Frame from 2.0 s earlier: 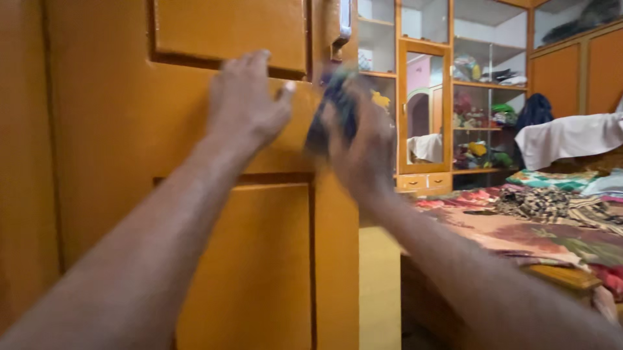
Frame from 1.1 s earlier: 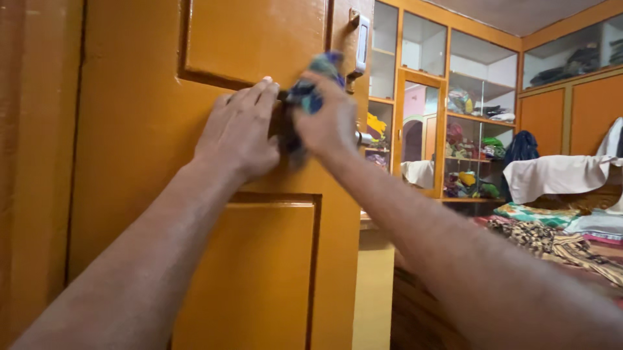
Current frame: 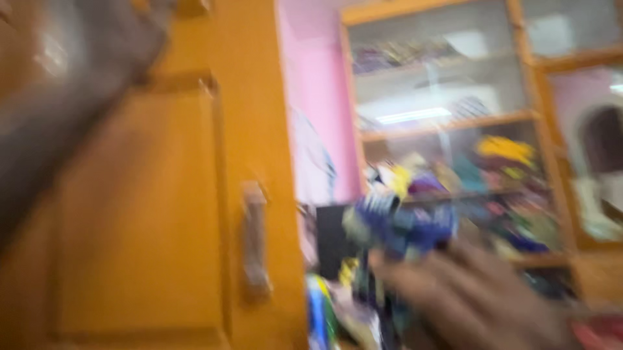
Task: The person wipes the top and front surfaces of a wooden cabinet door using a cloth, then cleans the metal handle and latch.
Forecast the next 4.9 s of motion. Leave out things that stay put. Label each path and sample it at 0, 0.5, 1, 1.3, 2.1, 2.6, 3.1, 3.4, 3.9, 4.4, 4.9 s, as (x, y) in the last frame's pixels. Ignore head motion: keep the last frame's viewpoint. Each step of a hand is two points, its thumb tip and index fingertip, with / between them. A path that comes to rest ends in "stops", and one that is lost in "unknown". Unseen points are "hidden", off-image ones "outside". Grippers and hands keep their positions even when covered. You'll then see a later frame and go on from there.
blue patterned cloth: (397, 243) (291, 13) (378, 103) outside hidden outside outside hidden hidden hidden hidden
left hand: (242, 114)/(201, 70) (273, 245)/(194, 188) outside outside outside unknown
right hand: (405, 253)/(429, 201) (285, 74)/(267, 12) (344, 202)/(351, 88) outside unknown

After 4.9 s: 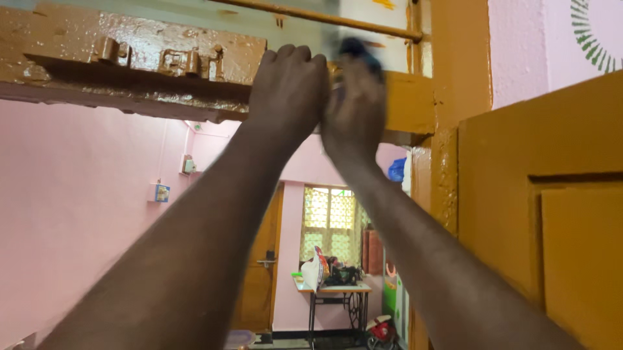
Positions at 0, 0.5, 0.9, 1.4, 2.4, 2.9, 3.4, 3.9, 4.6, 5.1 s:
blue patterned cloth: (355, 60) (409, 71) (437, 68) (377, 57) (324, 55) (333, 51) (380, 44) (426, 65) (333, 51) (330, 52)
left hand: (316, 88)/(313, 74) (312, 90)/(315, 76) (287, 95)/(290, 54) (297, 75)/(255, 23) (301, 82)/(264, 30) (295, 73)/(255, 17) (293, 67)/(256, 13) (294, 73)/(256, 17) stops
right hand: (354, 84)/(361, 59) (379, 89)/(384, 67) (409, 88)/(404, 78) (372, 89)/(361, 62) (324, 97)/(323, 69) (335, 79)/(342, 50) (358, 72)/(366, 52) (381, 64)/(391, 52) (331, 79)/(339, 55) (327, 90)/(330, 65)

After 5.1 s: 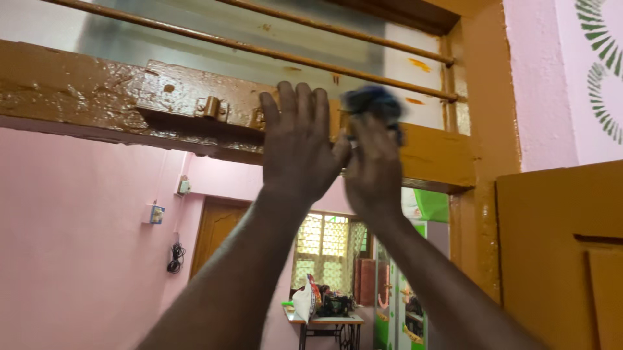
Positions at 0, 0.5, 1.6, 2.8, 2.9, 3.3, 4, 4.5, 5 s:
blue patterned cloth: (373, 109) (385, 119) (367, 115) (341, 92) (345, 88) (344, 101) (93, 56) (58, 34) (64, 44)
left hand: (343, 128)/(312, 82) (310, 111)/(285, 83) (289, 120)/(259, 73) (277, 121)/(243, 80) (276, 121)/(242, 80) (250, 134)/(228, 88) outside outside outside
right hand: (369, 142)/(371, 119) (376, 130)/(379, 116) (355, 120)/(356, 101) (347, 76)/(346, 73) (346, 84)/(346, 81) (339, 89)/(343, 87) (20, 64)/(46, 48) (1, 38)/(20, 3) (23, 49)/(27, 23)

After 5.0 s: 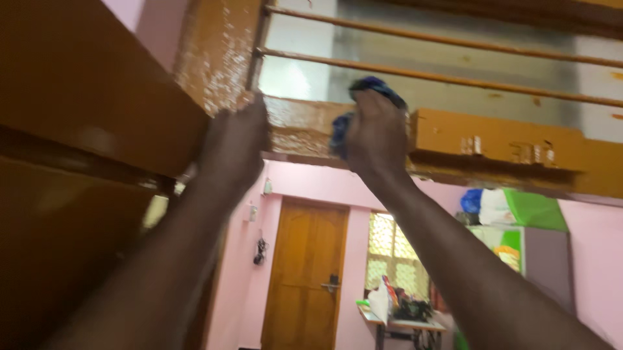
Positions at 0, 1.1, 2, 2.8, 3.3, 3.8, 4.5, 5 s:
blue patterned cloth: (368, 105) (305, 107) (393, 163) (607, 139) (551, 168) (198, 107) (156, 98) (144, 134)
left hand: (247, 142)/(257, 93) (279, 114)/(249, 89) (301, 149)/(272, 120) (548, 178)/(556, 145) (442, 155)/(446, 124) unknown
right hand: (343, 111)/(342, 92) (295, 143)/(296, 106) (397, 203)/(390, 174) (620, 136)/(611, 125) (579, 164)/(571, 150) (204, 63)/(210, 53) (185, 70)/(162, 64) (169, 94)/(152, 77)

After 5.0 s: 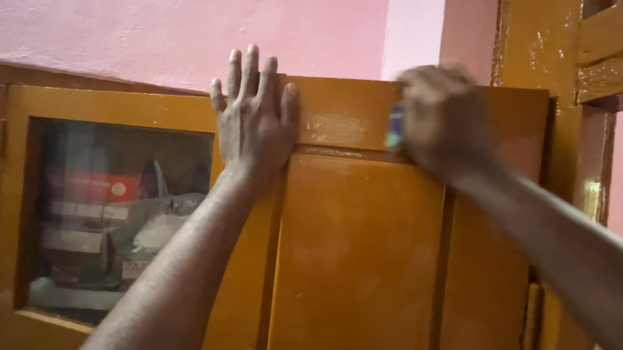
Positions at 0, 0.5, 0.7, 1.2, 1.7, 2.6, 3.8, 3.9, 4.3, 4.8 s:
blue patterned cloth: (401, 119) (309, 121) (424, 121) (316, 119) (325, 56) (462, 83) (387, 191) (354, 261) (459, 97) (425, 118)
left hand: (289, 88)/(268, 59) (287, 94)/(270, 61) (286, 94)/(268, 59) (287, 98)/(278, 61) (299, 89)/(293, 53) (300, 89)/(297, 49) (313, 190)/(310, 150) (313, 192)/(309, 149) (323, 198)/(318, 159) (320, 198)/(327, 163)
right hand: (404, 89)/(399, 83) (315, 86)/(327, 73) (419, 91)/(420, 88) (331, 83)/(329, 76) (326, 88)/(330, 64) (446, 111)/(455, 93) (368, 247)/(368, 212) (344, 309)/(345, 265) (399, 150)/(413, 110) (389, 173)/(391, 135)

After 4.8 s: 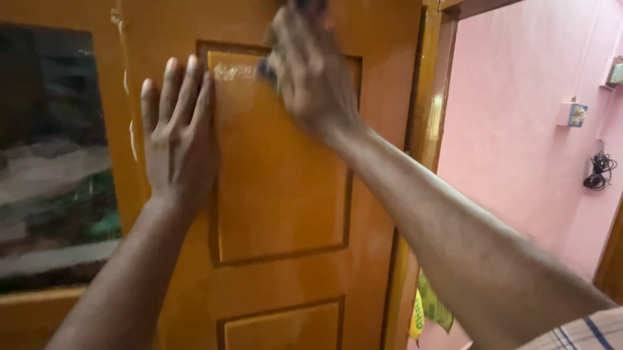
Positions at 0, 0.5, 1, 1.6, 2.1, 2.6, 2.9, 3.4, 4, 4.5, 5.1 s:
blue patterned cloth: (297, 24) (237, 178) (229, 226) (239, 222) (251, 147) (304, 41) (239, 226) (237, 231) (228, 227) (246, 150) (233, 195)
left hand: (204, 111)/(206, 73) (196, 116)/(203, 84) (194, 112)/(197, 80) (207, 117)/(208, 85) (211, 120)/(211, 89) (207, 124)/(209, 95) (200, 129)/(203, 92) (198, 122)/(204, 92) (203, 123)/(204, 92) (208, 122)/(202, 92) (195, 120)/(192, 88)
right hand: (270, 82)/(268, 42) (256, 183)/(250, 167) (245, 236)/(231, 214) (230, 245)/(217, 225) (239, 202)/(231, 171) (261, 100)/(265, 61) (258, 219)/(248, 208) (247, 240)/(231, 214) (223, 236)/(217, 206) (236, 197)/(224, 159) (239, 212)/(222, 183)

